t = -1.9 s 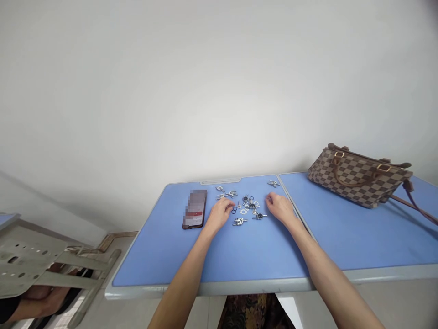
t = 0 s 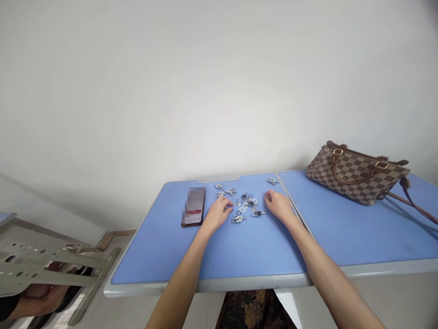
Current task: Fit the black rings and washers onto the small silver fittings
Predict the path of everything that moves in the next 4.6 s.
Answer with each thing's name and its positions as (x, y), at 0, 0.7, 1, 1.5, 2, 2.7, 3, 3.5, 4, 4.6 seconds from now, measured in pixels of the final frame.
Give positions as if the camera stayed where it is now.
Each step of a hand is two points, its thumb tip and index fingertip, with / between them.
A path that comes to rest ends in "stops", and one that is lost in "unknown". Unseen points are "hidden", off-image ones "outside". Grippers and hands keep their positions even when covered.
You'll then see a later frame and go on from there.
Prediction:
left hand: (231, 208)/(234, 208) (227, 209)/(229, 209) (229, 208)/(232, 207) (229, 204)/(232, 203) (229, 204)/(233, 202) (229, 208)/(239, 211) (240, 210)/(243, 213) (237, 202)/(241, 204) (237, 202)/(241, 206) (230, 196)/(237, 198)
right hand: (266, 197)/(266, 197) (266, 199)/(267, 199) (266, 199)/(267, 201) (266, 201)/(267, 202) (265, 198)/(266, 199) (266, 197)/(265, 198) (265, 197)/(265, 197) (266, 198)/(266, 197) (266, 197)/(266, 197) (261, 206)/(258, 204)

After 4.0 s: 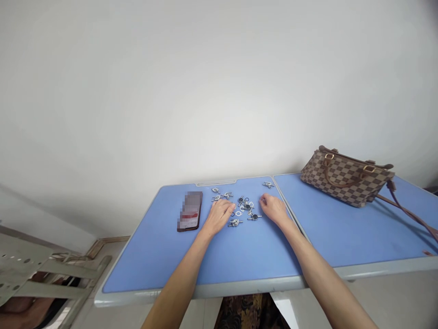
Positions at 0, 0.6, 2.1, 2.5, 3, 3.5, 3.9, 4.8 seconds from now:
silver fitting with black ring: (247, 207) (247, 206) (251, 198) stops
left hand: (234, 205)/(238, 209) (227, 200)/(234, 202) (227, 199)/(232, 201) (236, 207)/(240, 210) (236, 206)/(239, 207) (235, 204)/(239, 206) (234, 202)/(239, 204) (234, 203)/(238, 202)
right hand: (263, 201)/(262, 200) (258, 209)/(254, 207) (259, 200)/(258, 200) (257, 202)/(254, 202) (257, 202)/(254, 203) (258, 201)/(255, 201) stops

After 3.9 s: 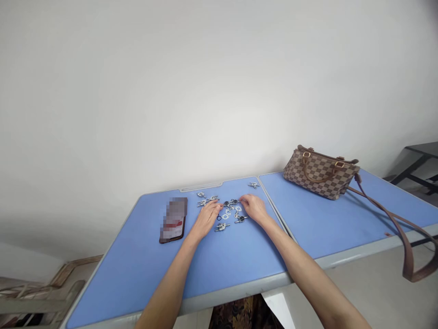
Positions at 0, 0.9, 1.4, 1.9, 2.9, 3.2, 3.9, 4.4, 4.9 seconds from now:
left hand: (219, 206)/(225, 208) (220, 208)/(224, 206) (220, 208)/(224, 207) (219, 207)/(223, 206) (221, 209)/(225, 206) (217, 207)/(222, 209) (214, 209)/(218, 205) (214, 223)/(219, 221) (225, 235)/(223, 227)
right hand: (245, 201)/(240, 201) (243, 202)/(239, 201) (241, 203)/(239, 202) (289, 178)/(282, 175) (242, 203)/(239, 202) (242, 203)/(240, 203) (242, 204)/(240, 203) (243, 204)/(241, 203) (245, 201)/(242, 199)

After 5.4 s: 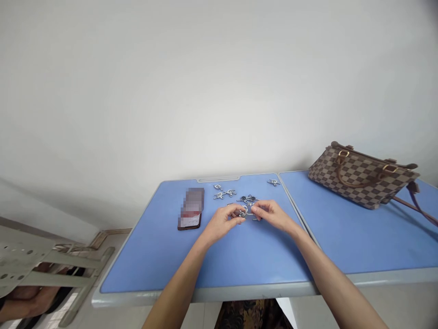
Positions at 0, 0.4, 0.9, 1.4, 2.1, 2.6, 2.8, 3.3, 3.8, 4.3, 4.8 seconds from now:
left hand: (244, 219)/(246, 213) (247, 218)/(248, 208) (244, 213)/(245, 206) (245, 214)/(243, 210) (247, 213)/(247, 207) (247, 214)/(246, 212) (246, 214)/(246, 209) (240, 212)/(247, 208) (242, 216)/(250, 210) (242, 214)/(249, 210) (243, 208)/(243, 207)
right hand: (252, 209)/(255, 218) (249, 209)/(254, 222) (250, 209)/(253, 219) (249, 210)/(248, 221) (247, 211)/(250, 221) (245, 214)/(247, 219) (247, 214)/(246, 215) (250, 214)/(245, 210) (252, 215)/(244, 212) (250, 216)/(243, 213) (246, 214)/(249, 216)

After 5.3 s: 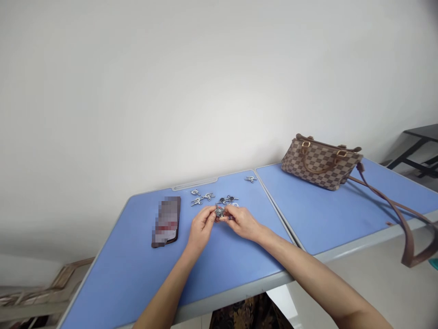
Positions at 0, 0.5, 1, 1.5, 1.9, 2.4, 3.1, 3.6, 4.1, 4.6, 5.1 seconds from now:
small silver fitting: (220, 211) (221, 211) (223, 218) (224, 217) (219, 214) (221, 214) (217, 210) (220, 212) (217, 210) (209, 208) (209, 209)
thin silver pin: hidden hidden hidden hidden hidden hidden (242, 209) (233, 204) (226, 210) (218, 209) (218, 209)
left hand: (217, 213)/(221, 212) (220, 217)/(220, 214) (219, 222)/(224, 215) (219, 225)/(223, 218) (218, 220)/(220, 215) (218, 219)/(222, 216) (215, 212)/(216, 211) (218, 213)/(217, 213) (215, 214)/(214, 211) (209, 212)/(210, 209) (207, 212)/(208, 209)
right hand: (222, 218)/(224, 220) (223, 218)/(227, 224) (230, 218)/(221, 215) (229, 222)/(223, 213) (226, 218)/(225, 212) (227, 216)/(226, 218) (247, 190)/(243, 199) (240, 199)/(237, 204) (234, 210)/(231, 213) (229, 213)/(226, 215) (230, 219)/(222, 223)

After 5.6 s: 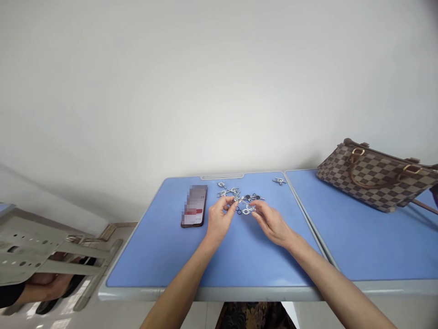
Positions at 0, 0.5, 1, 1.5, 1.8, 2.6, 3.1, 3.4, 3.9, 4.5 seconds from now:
small silver fitting: (237, 201) (238, 202) (238, 201) (238, 196) (237, 198) (244, 203) (246, 208) stops
thin silver pin: (248, 205) (249, 207) (250, 208) (249, 202) (257, 195) (257, 202) (265, 202) (261, 203) (259, 207) (258, 207)
left hand: (237, 203)/(236, 201) (238, 205)/(237, 204) (236, 207)/(238, 203) (239, 202)/(238, 199) (237, 200)/(238, 192) (244, 208)/(248, 202) (244, 208)/(251, 210) (244, 210)/(249, 209) (248, 211)/(247, 206) (247, 211)/(246, 206)
right hand: (254, 214)/(249, 208) (256, 214)/(250, 211) (257, 216)/(252, 211) (254, 210)/(252, 207) (263, 200)/(260, 199) (265, 199)/(261, 201) (274, 195)/(271, 199) (269, 199)/(266, 202) (265, 205)/(266, 205) (264, 207)/(265, 207)

